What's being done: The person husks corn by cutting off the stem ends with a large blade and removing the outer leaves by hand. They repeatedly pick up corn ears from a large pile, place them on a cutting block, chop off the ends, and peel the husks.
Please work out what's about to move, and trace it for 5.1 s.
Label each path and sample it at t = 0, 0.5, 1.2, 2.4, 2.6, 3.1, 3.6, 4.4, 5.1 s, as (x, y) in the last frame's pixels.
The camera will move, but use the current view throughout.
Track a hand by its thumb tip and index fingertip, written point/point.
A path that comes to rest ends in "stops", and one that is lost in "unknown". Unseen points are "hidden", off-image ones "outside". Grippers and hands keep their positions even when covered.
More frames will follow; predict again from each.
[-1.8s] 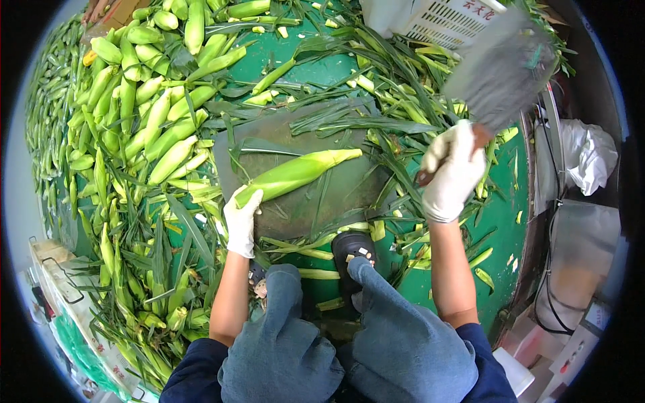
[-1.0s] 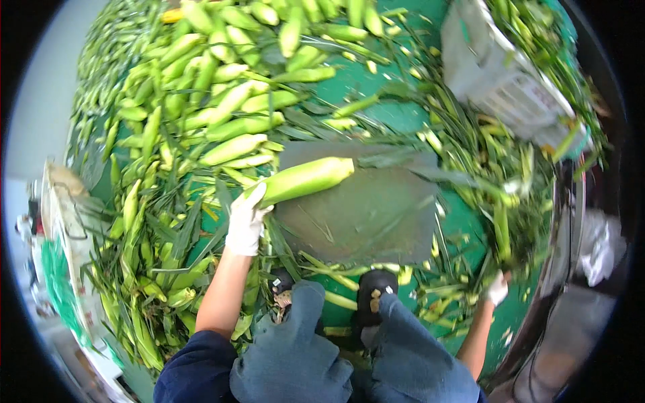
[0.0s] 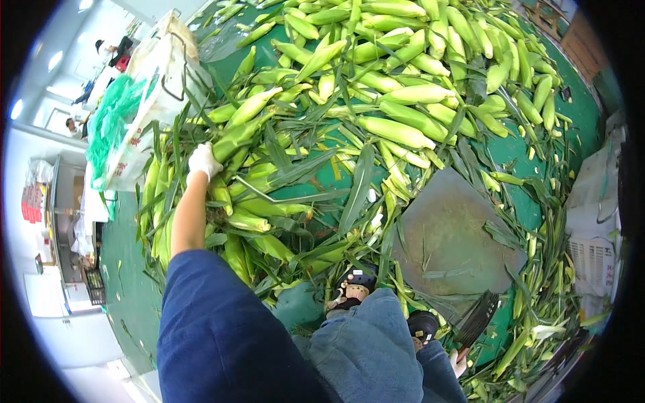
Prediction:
cleaver with wooden handle: (477, 320) (462, 301) (501, 250) (488, 269) (485, 276) (519, 336) (474, 247) (450, 268) (461, 306)
green corn ear: (237, 138) (460, 243) (454, 244) (467, 250) (474, 263) (447, 233) (436, 245) hidden hidden
left hand: (221, 168)/(211, 148) (458, 245)/(455, 253) (451, 251)/(468, 231) (456, 232)/(461, 220) (464, 268)/(471, 248) (463, 224)/(467, 203) (438, 255)/(433, 234) (394, 108)/(389, 115) (421, 232)/(420, 210)
right hand: (454, 349)/(459, 350) (435, 338)/(438, 342) (486, 282)/(485, 290) (468, 296)/(464, 301) (465, 297)/(464, 304) (490, 352)/(488, 357) (468, 270)/(470, 272) (434, 310)/(433, 311) (437, 336)/(434, 338)

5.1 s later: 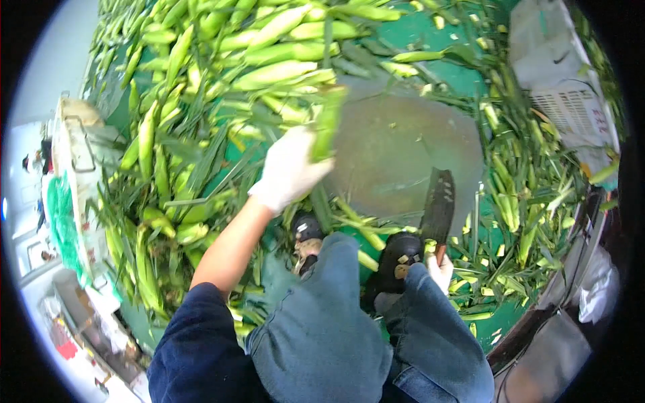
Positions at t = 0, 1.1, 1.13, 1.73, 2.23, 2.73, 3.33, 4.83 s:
cleaver with wooden handle: (437, 209) (460, 144) (468, 137) (491, 186) (422, 160) (438, 172) (480, 208) (470, 219)
green corn ear: (326, 129) (390, 148) (390, 152) (394, 145) (369, 138) (335, 169) (341, 110) hidden
left hand: (330, 162)/(318, 140) (410, 159)/(401, 139) (413, 156)/(404, 140) (409, 150)/(406, 127) (361, 124)/(360, 112) (348, 175)/(336, 157) (352, 83)/(345, 74) (400, 149)/(389, 116)
right hand: (428, 251)/(426, 253) (451, 192)/(453, 200) (457, 189)/(459, 195) (472, 215)/(468, 225) (417, 201)/(418, 206) (428, 220)/(433, 220) (467, 242)/(477, 235) (455, 254)/(463, 255)

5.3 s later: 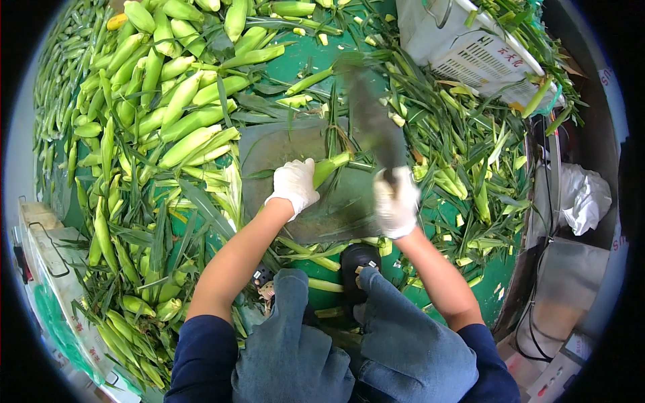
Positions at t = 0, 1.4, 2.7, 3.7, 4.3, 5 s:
cleaver with wooden handle: (373, 121) (392, 161) (359, 168) (366, 210) (371, 161) (395, 176)
green corn ear: (317, 174) (307, 204) hidden hidden hidden hidden
green corn ear: hidden hidden hidden (279, 197) (292, 199) (307, 193)
left hand: (313, 192)/(307, 169) (320, 221)/(312, 192) (124, 102)/(130, 89) (278, 215)/(282, 196) (283, 224)/(274, 191) (319, 193)/(311, 167)
right hand: (371, 183)/(381, 178) (377, 220)/(393, 209) (379, 205)/(380, 206) (382, 249)/(389, 250) (377, 200)/(385, 200) (394, 216)/(398, 224)

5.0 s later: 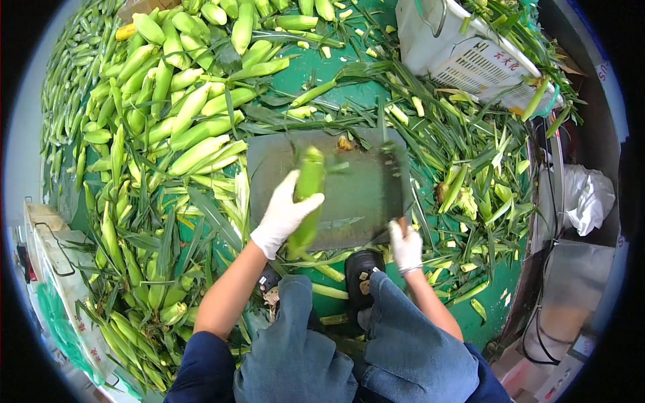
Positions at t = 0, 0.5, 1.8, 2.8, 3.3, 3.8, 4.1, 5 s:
cleaver with wooden handle: (393, 184) (362, 175) (383, 189) (399, 199) (391, 151) (391, 172) (454, 122) (397, 201)
green corn ear: (306, 201) (311, 192) (262, 157) hidden hidden hidden hidden hidden
green corn ear: (119, 336) (119, 336) (119, 336) (131, 343) (288, 190) (286, 199) (315, 181) (138, 63)
left hand: (318, 201)/(310, 177) (289, 202)/(289, 182) (260, 137)/(253, 132) (156, 348)/(150, 352) (263, 214)/(260, 197) (270, 229)/(264, 222) (329, 209)/(320, 184) (179, 53)/(186, 50)
right hand: (393, 223)/(398, 232) (374, 210)/(377, 214) (394, 230)/(401, 227) (408, 235)/(416, 226) (403, 207)/(404, 213) (397, 205)/(404, 210) (440, 176)/(437, 183) (407, 232)/(407, 235)

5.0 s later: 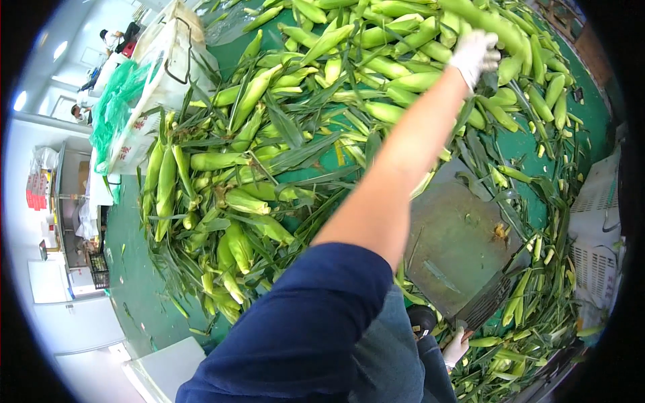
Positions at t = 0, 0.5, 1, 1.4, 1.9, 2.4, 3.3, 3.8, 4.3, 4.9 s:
cleaver with wooden handle: (484, 302) (484, 304) (499, 289) (469, 238) (570, 307) (486, 295) (478, 298) (536, 269) (490, 282) (523, 264)
green corn ear: (217, 161) (235, 152) (467, 225) (466, 227) (462, 212) (486, 156) hidden hidden hidden hidden
green corn ear: (254, 96) (254, 96) (254, 96) (254, 96) (254, 96) (254, 96) (254, 91) (452, 212) (461, 226) (452, 247)
left hand: (494, 46)/(493, 48) (232, 160)/(232, 140) (453, 237)/(452, 217) (441, 233)/(441, 214) (437, 181)/(433, 176) (452, 130)/(454, 129) (261, 124)/(245, 118) (408, 213)/(412, 193) (427, 227)/(416, 224) (429, 251)/(439, 232)
right hand: (464, 328)/(461, 330) (463, 331)/(461, 333) (471, 320)/(470, 326) (462, 273)/(456, 279) (513, 308)/(501, 309) (463, 311)/(454, 321) (460, 329)/(456, 334) (501, 307)/(491, 316) (466, 302)/(457, 310) (484, 294)/(485, 296)

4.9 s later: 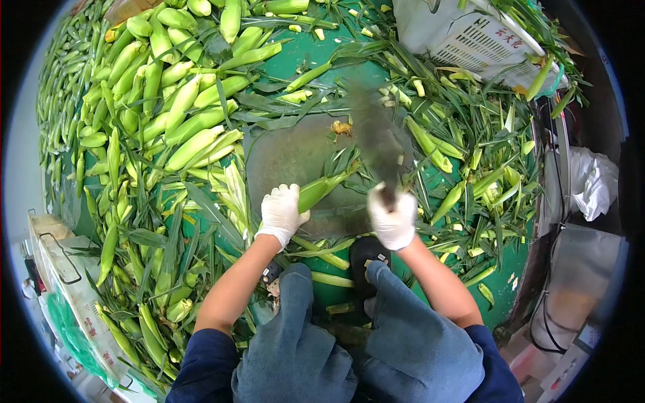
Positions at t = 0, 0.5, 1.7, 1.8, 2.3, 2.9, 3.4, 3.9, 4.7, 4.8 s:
cleaver with wooden handle: (375, 136) (432, 159) (385, 181) (384, 180) (367, 195) (367, 108) (397, 126) (368, 163) (470, 161) (479, 188)
green corn ear: (312, 193) (297, 204) hidden hidden hidden hidden hidden hidden hidden hidden
green corn ear: hidden hidden (148, 326) (154, 327) (278, 182) (287, 186) (296, 175) (305, 180) (256, 153) (218, 90)
left hand: (306, 213)/(294, 194) (309, 209)/(304, 194) (153, 324)/(141, 325) (167, 339)/(151, 341) (277, 203)/(270, 179) (296, 193)/(285, 167) (279, 169)/(280, 149) (275, 173)/(281, 165) (217, 157)/(227, 145) (189, 107)/(199, 94)
right hand: (369, 196)/(377, 194) (413, 206)/(415, 210) (396, 217)/(396, 219) (397, 219)/(396, 216) (389, 232)/(395, 229) (350, 196)/(357, 184) (406, 181)/(401, 193) (379, 203)/(378, 216) (472, 196)/(484, 178) (489, 219)/(503, 203)

